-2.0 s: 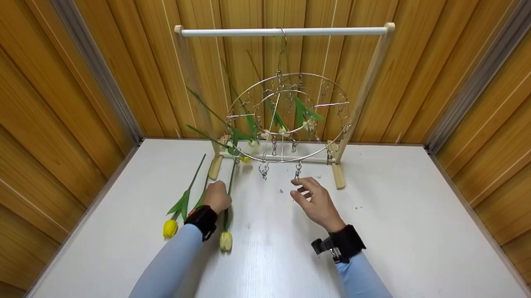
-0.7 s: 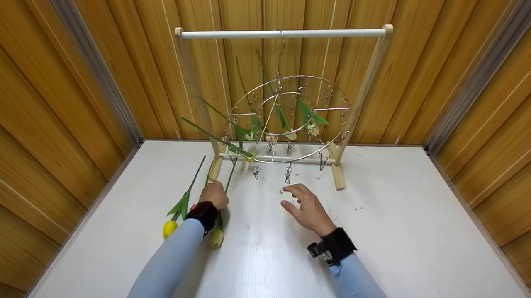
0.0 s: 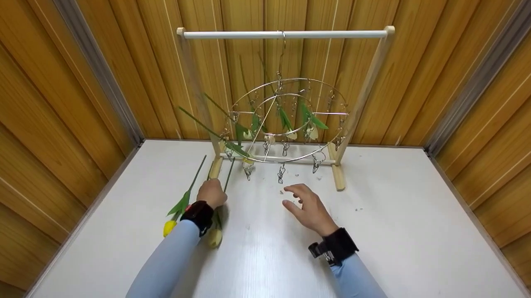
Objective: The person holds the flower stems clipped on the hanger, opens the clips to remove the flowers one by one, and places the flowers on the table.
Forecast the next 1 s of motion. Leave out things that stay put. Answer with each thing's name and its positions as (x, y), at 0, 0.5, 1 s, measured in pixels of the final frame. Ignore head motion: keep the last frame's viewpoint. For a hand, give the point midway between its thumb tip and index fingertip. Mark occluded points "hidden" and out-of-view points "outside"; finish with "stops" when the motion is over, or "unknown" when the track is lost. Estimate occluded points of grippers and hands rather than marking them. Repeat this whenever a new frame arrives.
left hand: (225, 197) (228, 182) (230, 162)

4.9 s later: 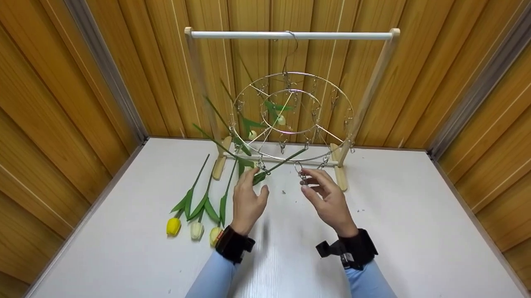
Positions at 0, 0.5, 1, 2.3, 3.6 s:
yellow tulip: (265, 173) (267, 178) (270, 182) (277, 186) (286, 185)
left hand: (267, 179) (271, 182) (278, 190) (287, 192) (292, 194)
right hand: (307, 181) (307, 181) (309, 181) (316, 176) (296, 173)

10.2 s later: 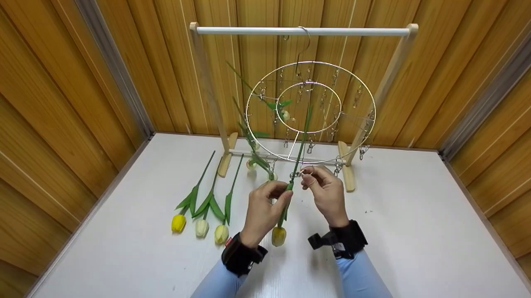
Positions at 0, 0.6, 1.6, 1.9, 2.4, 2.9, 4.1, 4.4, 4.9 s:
right hand: (307, 176) (308, 176) (310, 176) (310, 176) (311, 176) (311, 176) (315, 174) (316, 173) (319, 168)

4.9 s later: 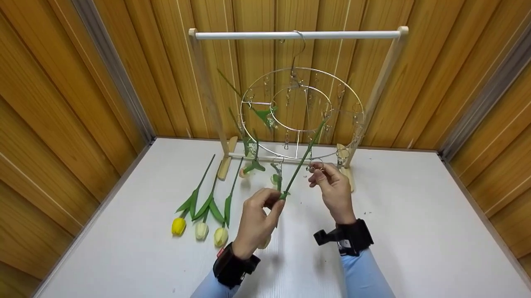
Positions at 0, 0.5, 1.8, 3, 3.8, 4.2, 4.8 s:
yellow tulip: (285, 194) (282, 193) (253, 181) (235, 179) (232, 185) (234, 192) (242, 198)
left hand: (289, 202) (288, 198) (259, 188) (241, 182) (238, 188) (240, 194) (246, 200)
right hand: (317, 170) (319, 169) (315, 180) (314, 183) (312, 184) (310, 185) (308, 186)

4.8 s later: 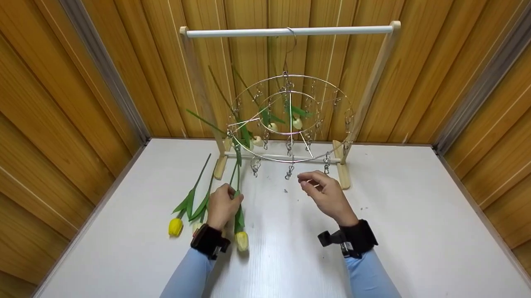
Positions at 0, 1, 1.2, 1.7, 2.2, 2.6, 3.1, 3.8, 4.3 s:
left hand: (243, 199) (246, 199) (247, 201) (247, 204) (249, 205) (248, 205) (248, 204) (252, 179) (238, 155)

